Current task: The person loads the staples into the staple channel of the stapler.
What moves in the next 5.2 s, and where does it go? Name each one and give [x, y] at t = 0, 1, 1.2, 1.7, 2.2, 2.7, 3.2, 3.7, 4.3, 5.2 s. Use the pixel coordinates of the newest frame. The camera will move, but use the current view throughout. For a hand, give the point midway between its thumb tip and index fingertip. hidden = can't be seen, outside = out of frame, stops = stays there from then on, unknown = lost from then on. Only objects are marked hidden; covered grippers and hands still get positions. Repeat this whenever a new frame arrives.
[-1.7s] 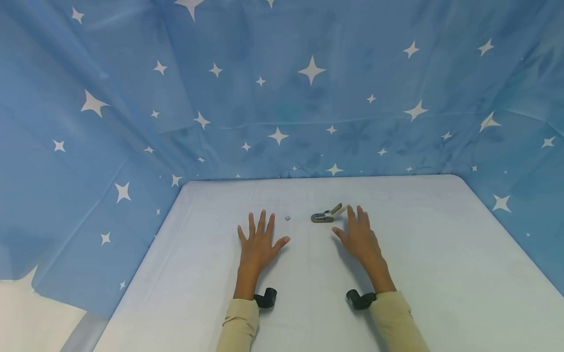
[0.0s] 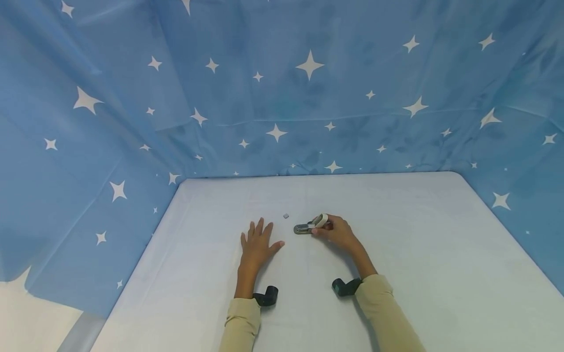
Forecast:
small strip of silver staples: [285, 216] [285, 216] [285, 216] [285, 216] [285, 216] [285, 216] [287, 217] [285, 215] [296, 226] [306, 227]
left hand: [281, 234] [282, 233] [282, 233] [283, 225] [289, 221] [290, 218] [290, 216] [289, 216] [301, 225] [309, 226]

